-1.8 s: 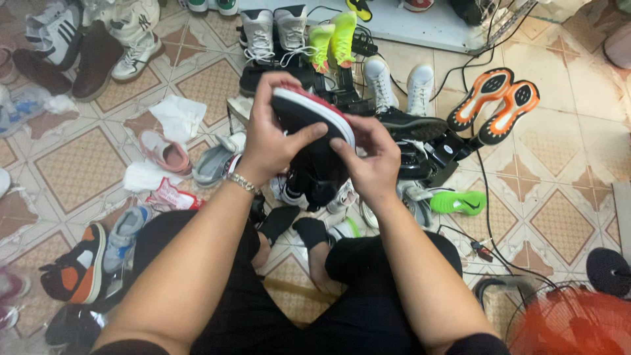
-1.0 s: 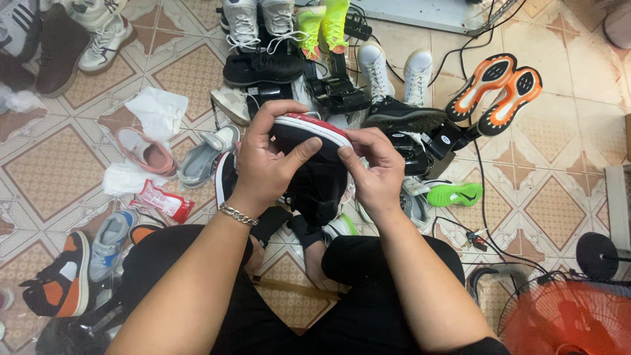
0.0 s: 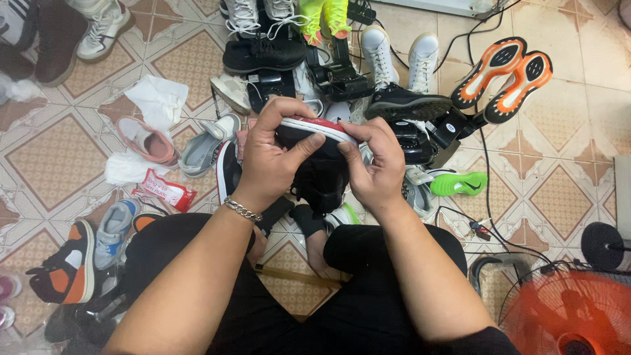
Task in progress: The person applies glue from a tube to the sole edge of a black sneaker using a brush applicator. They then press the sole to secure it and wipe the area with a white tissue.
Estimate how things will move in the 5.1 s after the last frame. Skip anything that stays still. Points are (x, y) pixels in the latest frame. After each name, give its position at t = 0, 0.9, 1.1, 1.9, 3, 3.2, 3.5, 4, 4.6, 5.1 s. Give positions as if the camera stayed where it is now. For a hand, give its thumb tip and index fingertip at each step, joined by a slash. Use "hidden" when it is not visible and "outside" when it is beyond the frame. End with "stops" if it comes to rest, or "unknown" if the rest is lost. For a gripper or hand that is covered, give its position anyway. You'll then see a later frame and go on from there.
black sneaker with white and red sole: (318, 163) (325, 162) (323, 165) (323, 169) (329, 170) stops
left hand: (323, 132)/(311, 115) (332, 134)/(317, 99) (332, 133)/(319, 102) (325, 133)/(313, 110) (330, 141)/(328, 113) (327, 137)/(328, 116) (325, 134)/(326, 116) (327, 130)/(326, 113) (326, 131)/(325, 113) (333, 142)/(334, 122)
right hand: (339, 138)/(342, 121) (354, 132)/(357, 115) (353, 131)/(355, 114) (353, 134)/(354, 119) (352, 137)/(356, 122) (352, 138)/(355, 123) (350, 139)/(354, 123) (348, 139)/(350, 123) (348, 139)/(351, 125) (345, 141)/(347, 128)

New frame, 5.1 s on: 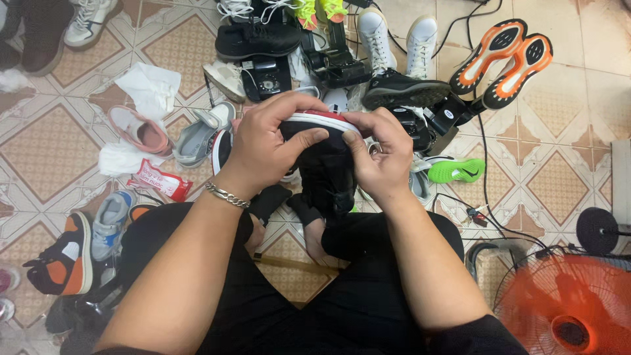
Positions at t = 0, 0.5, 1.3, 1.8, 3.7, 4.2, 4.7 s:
black sneaker with white and red sole: (324, 160) (323, 161) (321, 163) (322, 164) hidden hidden (249, 94)
left hand: (329, 128)/(329, 107) (324, 124)/(323, 115) (321, 127)/(323, 121) (324, 126)/(326, 120) unknown
right hand: (342, 127)/(343, 113) (340, 130)/(339, 117) (336, 136)/(331, 124) (336, 135)/(332, 124) (360, 101)/(355, 87) (315, 178)/(315, 170) (299, 180)/(302, 171)

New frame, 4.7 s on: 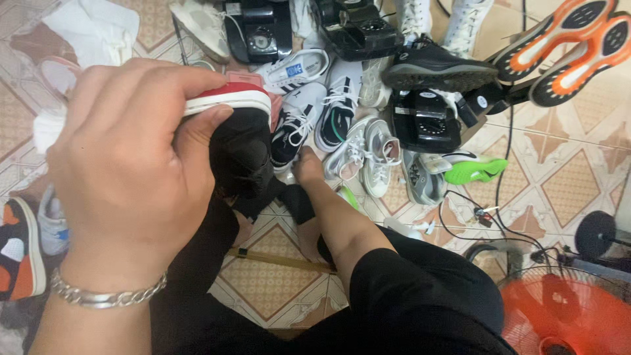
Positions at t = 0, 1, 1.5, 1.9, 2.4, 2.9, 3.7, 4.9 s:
black sneaker with white and red sole: (237, 136) (317, 229) (336, 222) (338, 229) (336, 212) (328, 216) (338, 231) (348, 234)
crumpled white tissue: hidden (372, 154) (397, 134) (362, 191) (384, 173) (343, 188) (373, 183) (427, 214)
left hand: (223, 89)/(226, 85) (348, 190)/(343, 160) (347, 190)/(311, 164) (344, 185)/(310, 166) (350, 187)/(317, 175) (339, 185)/(314, 179) (346, 196)/(310, 185) (366, 205)/(328, 138)
right hand: (296, 165)/(300, 154) (354, 172)/(377, 149) (382, 142)/(397, 124) (343, 196)/(353, 200) (369, 174)/(378, 172) (341, 191)/(339, 201) (356, 184)/(357, 192) (368, 200)/(382, 165)

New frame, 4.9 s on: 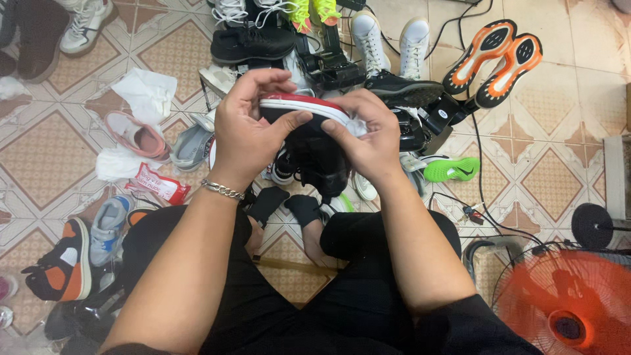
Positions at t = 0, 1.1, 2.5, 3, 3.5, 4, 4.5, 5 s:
black sneaker with white and red sole: (312, 140) (300, 169) (298, 183) (297, 188) (295, 151) (287, 167) (292, 115) (281, 121)
crumpled white tissue: (356, 126) (310, 122) (305, 126) (297, 121) (347, 101) (334, 122) (322, 142) (336, 106)
left hand: (315, 112)/(291, 79) (316, 125)/(312, 124) (311, 126)/(309, 135) (308, 123)/(303, 128) (329, 137)/(313, 115) (282, 121)/(267, 71) (318, 123)/(288, 62) (329, 130)/(302, 70)
right hand: (321, 121)/(325, 100) (307, 125)/(312, 122) (304, 128)/(301, 131) (297, 121)/(298, 124) (359, 93)/(354, 92) (337, 163)/(295, 120) (294, 158)/(318, 88) (341, 110)/(344, 92)

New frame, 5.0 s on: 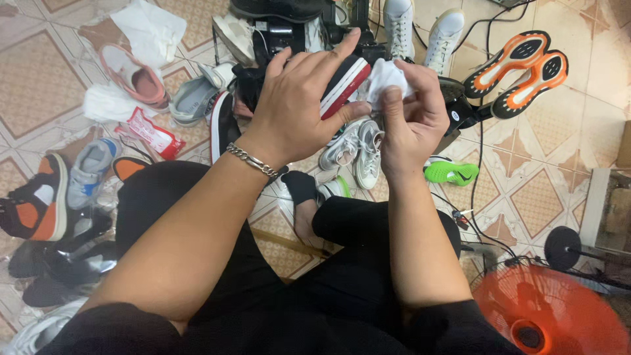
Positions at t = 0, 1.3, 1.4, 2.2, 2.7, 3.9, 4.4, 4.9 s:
black sneaker with white and red sole: (320, 87) (320, 118) (322, 114) (323, 118) hidden (350, 199) (233, 225) (214, 234)
crumpled white tissue: (385, 82) (333, 104) (343, 100) (339, 106) (340, 106) (386, 85) (301, 191) (281, 194)
left hand: (371, 106)/(356, 33) (319, 119)/(313, 113) (328, 116)/(316, 112) (323, 123)/(317, 114) (324, 120)/(316, 114) (374, 211)/(364, 168) (278, 237)/(271, 192) (263, 236)/(261, 190)
right hand: (392, 87)/(397, 67) (325, 105)/(326, 102) (334, 98)/(336, 96) (328, 105)/(330, 102) (328, 104)/(330, 103) (404, 83)/(405, 77) (297, 196)/(290, 185) (266, 206)/(270, 202)

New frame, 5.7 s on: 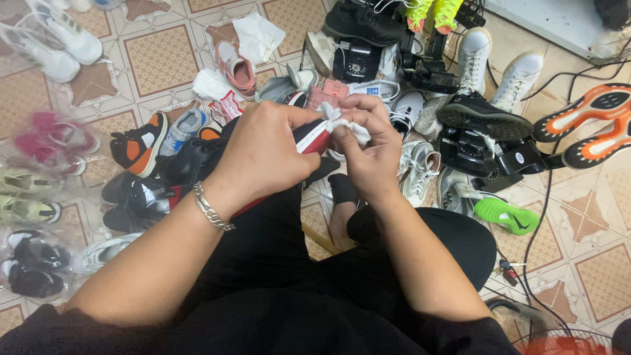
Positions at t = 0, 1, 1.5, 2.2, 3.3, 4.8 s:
crumpled white tissue: (344, 124) (333, 140) (340, 131) (338, 138) hidden hidden
right hand: (332, 126)/(335, 128) (321, 135)/(327, 134) (327, 130)/(329, 133) (322, 133)/(325, 136) (331, 132)/(334, 133) (366, 111)/(354, 122)

